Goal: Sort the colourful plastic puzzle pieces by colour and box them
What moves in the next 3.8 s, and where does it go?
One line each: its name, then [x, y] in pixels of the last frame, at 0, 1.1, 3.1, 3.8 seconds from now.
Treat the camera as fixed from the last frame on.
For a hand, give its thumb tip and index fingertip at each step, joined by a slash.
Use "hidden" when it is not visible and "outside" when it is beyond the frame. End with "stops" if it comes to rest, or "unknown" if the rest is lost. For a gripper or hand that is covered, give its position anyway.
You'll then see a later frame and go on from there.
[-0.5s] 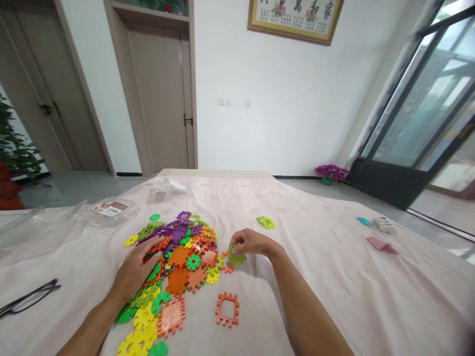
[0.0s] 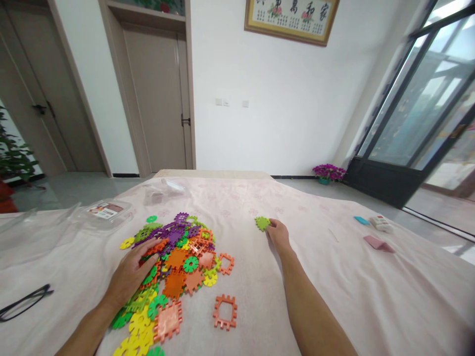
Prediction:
left hand: [157, 253]/[161, 241] [157, 253]/[161, 241] [180, 229]/[181, 226] [178, 224]/[175, 224]
right hand: [266, 227]/[265, 221] [212, 265]/[214, 253] [233, 233]/[231, 227] [219, 234]/[214, 228]

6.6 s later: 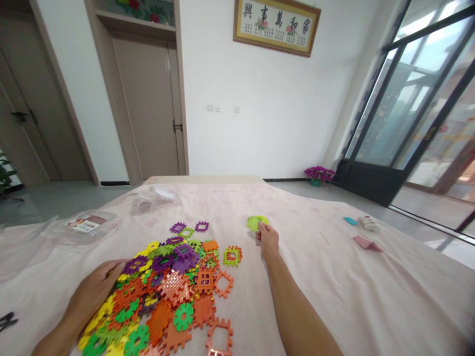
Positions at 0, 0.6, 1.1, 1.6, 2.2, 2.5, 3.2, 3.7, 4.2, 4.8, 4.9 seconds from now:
lime green square frame piece: [231, 257] [231, 257] [239, 236] [242, 231] [246, 225] [258, 222] [259, 226] stops
orange square frame piece: [235, 254] [235, 254] [235, 254] [235, 254] [235, 254] [235, 254] [234, 254] [226, 216] stops
solid orange square piece: [210, 245] [210, 245] [210, 245] [210, 245] [210, 245] [210, 245] [210, 245] [210, 245] [211, 239] [232, 223] [232, 224]
right hand: [259, 222]/[259, 224] [231, 258]/[230, 250] [241, 235]/[243, 236] unknown

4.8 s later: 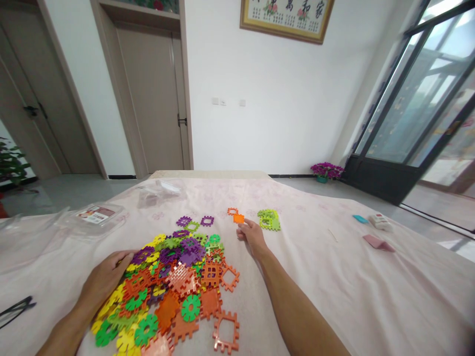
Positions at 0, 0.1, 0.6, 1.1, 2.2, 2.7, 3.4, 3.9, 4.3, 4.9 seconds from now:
orange toothed puzzle piece: [216, 253] [216, 253] [215, 254] [238, 220] [239, 219] hidden hidden hidden hidden hidden
orange window grid piece: [212, 273] [212, 273] [212, 273] [212, 273] [216, 256] [236, 216] [236, 216] [236, 216] hidden hidden
orange square frame piece: [229, 278] [229, 278] [229, 278] [229, 278] [229, 278] [229, 278] [227, 268] [229, 241] [238, 218] [238, 218]
orange square frame piece: [226, 330] [226, 330] [226, 330] [226, 330] [226, 330] [226, 330] [221, 294] [215, 271] stops
heap of colourful puzzle pieces: [169, 284] [169, 284] [169, 284] [169, 284] [169, 284] [169, 284] [161, 279] stops
left hand: [132, 254]/[137, 253] [132, 254]/[137, 254] [133, 254]/[137, 255] [132, 254]/[138, 254] [132, 254]/[137, 254] [133, 249]/[138, 245] [219, 309]/[232, 282] [203, 265]/[210, 251] [136, 250]/[144, 243] [142, 250]/[146, 245]
right hand: [239, 225]/[241, 220] [235, 229]/[235, 226] [223, 258]/[224, 251] [238, 224]/[242, 223] [220, 253]/[222, 249] [238, 225]/[242, 222] [229, 261]/[226, 253] [231, 239]/[233, 236] unknown

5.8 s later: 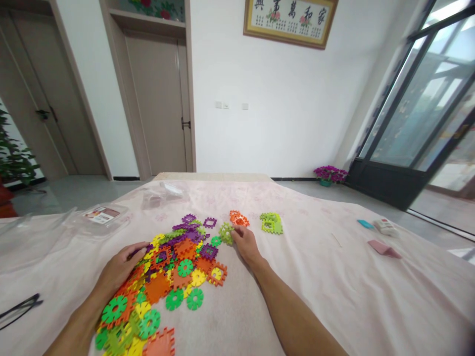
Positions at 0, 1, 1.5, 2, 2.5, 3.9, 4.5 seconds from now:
orange square frame piece: [217, 274] [217, 274] [217, 274] [217, 274] [217, 274] [217, 274] [226, 258]
lime green square piece: [227, 233] [269, 224] [269, 224] [269, 224] [283, 220] hidden hidden
purple window grid piece: [209, 252] [209, 252] [212, 252] [246, 237] stops
solid orange square piece: [205, 265] [205, 265] [205, 265] [205, 265] [205, 265] [205, 265] [217, 251]
right hand: [232, 233]/[230, 232] [235, 235]/[232, 233] [216, 252]/[216, 244] [258, 228]/[255, 234] [269, 225]/[273, 220] [223, 253]/[223, 252] [226, 256]/[225, 250]

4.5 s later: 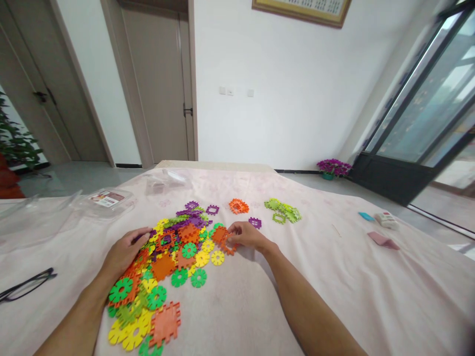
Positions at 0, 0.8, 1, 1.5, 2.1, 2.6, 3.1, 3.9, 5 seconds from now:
orange square frame piece: [229, 243] [238, 207] [238, 207] [238, 207] hidden hidden hidden hidden hidden
solid orange square piece: [220, 236] [223, 229] [223, 229] [230, 224] [238, 209] [238, 209] [238, 209] [238, 209] hidden
green snowflake disc: [214, 235] [214, 235] [214, 235] [214, 235] [214, 235] [226, 234] [237, 234] [247, 241] [247, 241]
heap of colourful puzzle pieces: [165, 266] [165, 266] [165, 266] [165, 266] [165, 266] [165, 266] [165, 266] [163, 265] [166, 255]
right hand: [229, 241]/[228, 236] [239, 222]/[237, 218] [226, 228]/[229, 222] [233, 222]/[234, 223] [228, 226]/[226, 221] [217, 238]/[218, 229] [236, 227]/[234, 229] outside/[131, 354] [232, 237]/[235, 232]

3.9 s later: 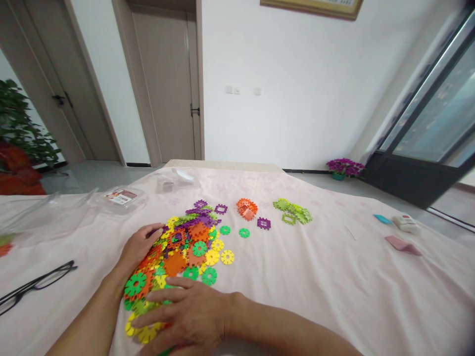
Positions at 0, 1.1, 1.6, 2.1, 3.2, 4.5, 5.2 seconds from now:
solid orange square piece: hidden [249, 215] [249, 214] [242, 205] stops
heap of colourful puzzle pieces: [174, 262] [176, 252] stops
right hand: outside/[148, 347] [241, 237]/[244, 231] [259, 219]/[257, 217] [251, 216]/[246, 211] [265, 228]/[264, 220] stops

